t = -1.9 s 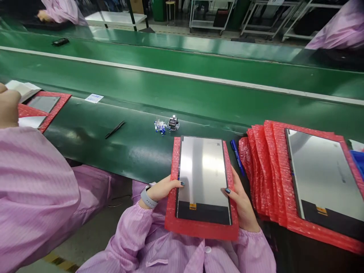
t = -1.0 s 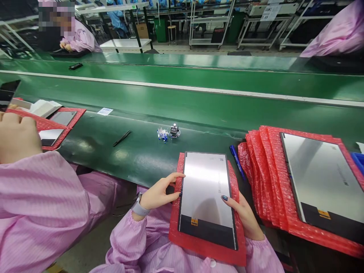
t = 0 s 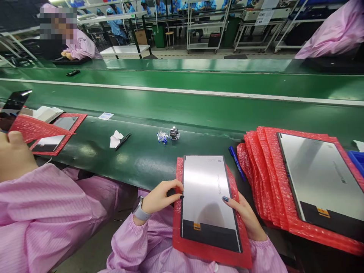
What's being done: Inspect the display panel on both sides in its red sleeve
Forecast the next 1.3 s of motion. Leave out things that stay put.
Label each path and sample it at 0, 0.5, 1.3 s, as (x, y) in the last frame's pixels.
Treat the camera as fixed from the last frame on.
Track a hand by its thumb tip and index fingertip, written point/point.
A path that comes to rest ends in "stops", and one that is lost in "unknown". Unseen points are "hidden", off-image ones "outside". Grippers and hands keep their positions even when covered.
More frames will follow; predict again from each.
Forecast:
left hand: (181, 196)/(182, 194) (180, 197)/(182, 197) (175, 185)/(176, 187)
right hand: (224, 195)/(219, 185) (226, 196)/(220, 187) (228, 197)/(224, 192)

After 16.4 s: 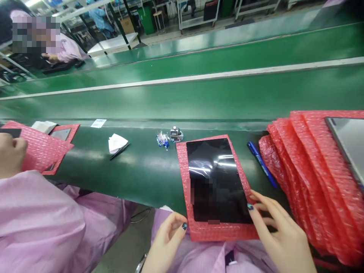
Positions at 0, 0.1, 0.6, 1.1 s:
left hand: (188, 223)/(189, 226) (186, 224)/(190, 223) (184, 225)/(183, 204) (193, 196)/(196, 192)
right hand: (255, 210)/(251, 197) (249, 205)/(246, 192) (243, 203)/(243, 189) (243, 204)/(239, 190)

